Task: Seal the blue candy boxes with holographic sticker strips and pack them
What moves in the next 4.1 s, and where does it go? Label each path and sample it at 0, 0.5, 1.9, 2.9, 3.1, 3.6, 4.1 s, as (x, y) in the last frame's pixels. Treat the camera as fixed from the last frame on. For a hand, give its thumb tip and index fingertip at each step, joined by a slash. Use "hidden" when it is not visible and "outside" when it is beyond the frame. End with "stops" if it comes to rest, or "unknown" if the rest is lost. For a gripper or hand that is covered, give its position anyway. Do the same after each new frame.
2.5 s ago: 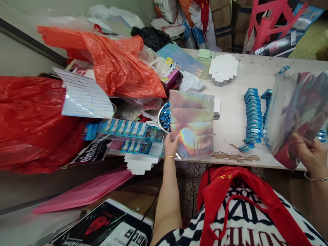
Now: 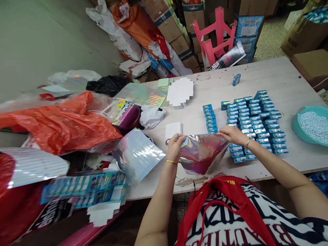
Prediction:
stack of holographic sticker sheets: (203, 153) (205, 145) (208, 138) (208, 135) stops
left hand: (186, 136)/(184, 138) (205, 121)/(203, 126) (214, 122)/(214, 123) (205, 104)/(203, 107) (204, 104)/(203, 106) (203, 105)/(203, 106) (204, 108)/(195, 105)
right hand: (217, 134)/(220, 138) (209, 120)/(212, 124) (213, 112)/(217, 119) (212, 100)/(213, 106) (209, 99)/(212, 104) (209, 102)/(212, 105) (210, 106)/(208, 105)

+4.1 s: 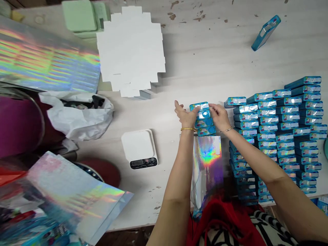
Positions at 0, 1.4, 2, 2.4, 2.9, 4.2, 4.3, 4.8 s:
stack of holographic sticker sheets: (207, 169) (209, 166) (209, 163) (209, 163) (209, 163) (211, 165) stops
holographic sticker strip: hidden (214, 152) (206, 117) (204, 114) stops
left hand: (197, 107)/(178, 99) (212, 153)/(209, 155) (198, 117)/(197, 119) (197, 116)/(196, 117) (197, 115)/(178, 107) (209, 136)/(213, 135) (210, 142)/(213, 143) (203, 130)/(198, 134)
right hand: (210, 108)/(206, 104) (220, 128)/(219, 129) (213, 114)/(217, 121) (212, 110)/(214, 115) (214, 118)/(206, 114) (221, 129)/(224, 135) (221, 129)/(223, 134) (219, 132)/(216, 131)

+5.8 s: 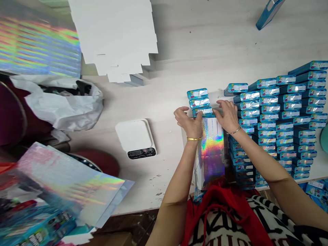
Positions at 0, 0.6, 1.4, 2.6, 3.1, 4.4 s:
stack of holographic sticker sheets: (212, 151) (212, 151) (212, 168) (232, 160) stops
holographic sticker strip: hidden hidden hidden (228, 135) (214, 129) (209, 119)
left hand: (200, 112)/(190, 109) (201, 111)/(183, 103) (215, 140)/(214, 139) (222, 137)/(215, 140) (208, 131)/(203, 134) (204, 120)/(192, 114)
right hand: (216, 109)/(215, 107) (210, 122)/(210, 112) (223, 136)/(220, 138) (243, 136)/(235, 131) (221, 130)/(220, 129) (222, 124)/(216, 120)

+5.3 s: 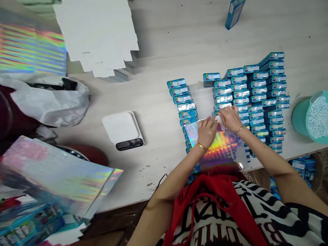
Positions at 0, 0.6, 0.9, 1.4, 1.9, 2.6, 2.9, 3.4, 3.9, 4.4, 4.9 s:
stack of holographic sticker sheets: (218, 145) (216, 141) (216, 141) (216, 141) (216, 141) (226, 145) (228, 146) (232, 143) (229, 141) stops
holographic sticker strip: hidden (203, 119) (194, 114) (191, 114) (190, 115) stops
holographic sticker strip: hidden hidden hidden hidden hidden hidden hidden (213, 129) (191, 122) stops
left hand: (216, 125)/(219, 125) (195, 117)/(192, 121) (185, 115)/(183, 118) (185, 114)/(180, 115) (186, 113)/(175, 106) (218, 123)/(221, 120) (222, 125)/(225, 122) (207, 127)/(203, 130) (184, 121)/(181, 125) (185, 121)/(184, 124) (186, 122)/(181, 123)
right hand: (218, 113)/(219, 116) (211, 118)/(209, 122) (198, 110)/(201, 115) (196, 111)/(197, 110) (199, 115)/(199, 116) (224, 116)/(224, 120) (226, 117)/(227, 120) (230, 120)/(222, 114) (198, 116)/(198, 115) (197, 118)/(199, 121) (196, 118)/(198, 117)

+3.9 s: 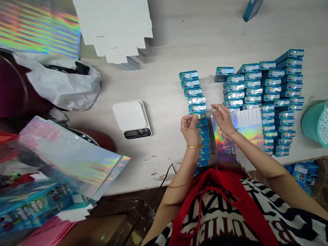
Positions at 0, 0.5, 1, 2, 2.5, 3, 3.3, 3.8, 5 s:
stack of holographic sticker sheets: (238, 139) (238, 139) (238, 139) (239, 144) (242, 143) (247, 141) stops
holographic sticker strip: hidden hidden hidden hidden hidden (250, 140) (220, 130) (204, 123) (201, 123)
left hand: (196, 114)/(192, 118) (196, 115)/(195, 118) (196, 116)/(191, 116) (227, 117)/(227, 120) (242, 120)/(245, 119) (249, 138)/(245, 137) (216, 127)/(210, 129) (198, 123)/(197, 125) (234, 115)/(235, 112)
right hand: (211, 110)/(210, 109) (207, 112)/(209, 116) (207, 113)/(207, 112) (238, 117)/(236, 115) (246, 115)/(243, 118) (256, 115)/(250, 107) (228, 133)/(223, 134) (210, 120)/(211, 124) (247, 112)/(243, 112)

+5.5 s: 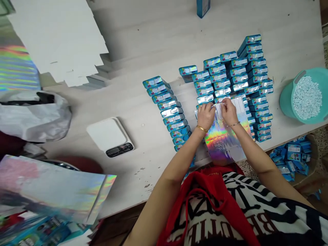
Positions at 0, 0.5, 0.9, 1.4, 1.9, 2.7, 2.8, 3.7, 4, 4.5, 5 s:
holographic sticker strip: hidden (197, 131) (183, 135) (181, 131) stops
left hand: (214, 109)/(216, 111) (194, 131)/(191, 134) (176, 136)/(174, 139) (176, 133)/(175, 135) (177, 133)/(165, 132) (210, 109)/(212, 108) (211, 112)/(213, 109) (178, 144)/(177, 146) (177, 141)/(177, 143) (179, 140)/(170, 138) (177, 133)/(169, 127)
right hand: (221, 103)/(220, 103) (216, 117)/(209, 118) (186, 133)/(193, 138) (187, 129)/(188, 133) (187, 137)/(182, 138) (215, 107)/(216, 111) (215, 107)/(216, 111) (186, 142)/(189, 141) (190, 138)/(186, 132) (190, 137)/(188, 128) (194, 137)/(192, 138)

